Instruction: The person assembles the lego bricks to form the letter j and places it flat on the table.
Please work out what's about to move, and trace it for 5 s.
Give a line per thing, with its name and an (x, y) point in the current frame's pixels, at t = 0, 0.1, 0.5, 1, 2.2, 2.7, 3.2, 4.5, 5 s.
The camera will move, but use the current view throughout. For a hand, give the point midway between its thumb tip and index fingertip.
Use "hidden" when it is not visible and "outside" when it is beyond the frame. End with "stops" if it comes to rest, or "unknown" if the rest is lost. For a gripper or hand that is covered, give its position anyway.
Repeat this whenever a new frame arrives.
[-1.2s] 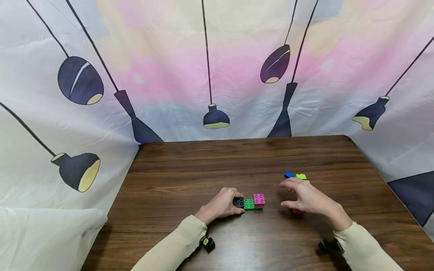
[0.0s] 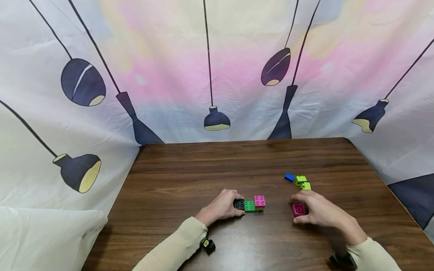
pink square lego brick: (299, 210) (299, 210) (298, 210) (299, 210) (290, 201) (286, 198) (281, 194) (271, 189) (267, 191)
right hand: (287, 211) (288, 212) (289, 212) (290, 214) (283, 205) (278, 200) (275, 197) (266, 193) (262, 194)

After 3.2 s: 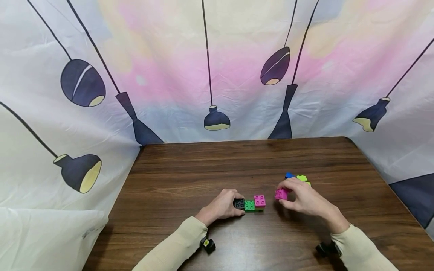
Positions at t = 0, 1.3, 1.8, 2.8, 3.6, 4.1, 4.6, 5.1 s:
pink square lego brick: (281, 194) (270, 189) (266, 191) (261, 196) stops
right hand: (274, 197) (265, 192) (261, 194) (257, 199) (256, 202) (253, 200) stops

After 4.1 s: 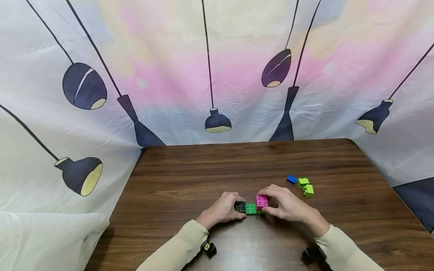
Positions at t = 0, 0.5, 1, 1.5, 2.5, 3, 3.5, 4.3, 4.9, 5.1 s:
right hand: (255, 203) (254, 204) (254, 204) (254, 204) (253, 205) (254, 204) (253, 204) (254, 202) (260, 191) (263, 189)

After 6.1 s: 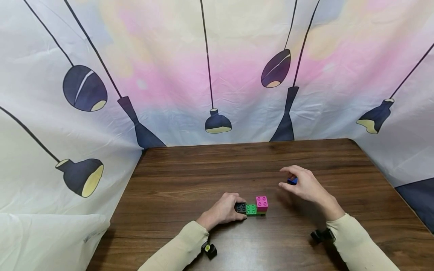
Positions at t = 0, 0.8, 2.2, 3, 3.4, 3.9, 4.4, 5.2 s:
lime green square lego brick: hidden hidden (301, 181) (303, 182) (301, 181) (296, 180) (290, 180) (281, 181)
right hand: (275, 179) (283, 177) (293, 180) (296, 183) (294, 183) (291, 182) (284, 182) (276, 184)

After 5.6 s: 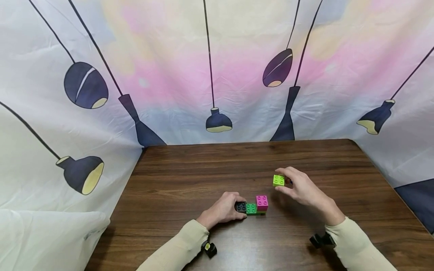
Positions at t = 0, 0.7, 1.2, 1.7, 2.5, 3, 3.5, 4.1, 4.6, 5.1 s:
lime green square lego brick: (279, 181) (275, 183) (272, 187) (269, 191) (267, 194) (267, 195) (266, 197) (264, 198) stops
right hand: (271, 181) (266, 187) (264, 191) (261, 194) (258, 198) (258, 199) (257, 201) (256, 202) stops

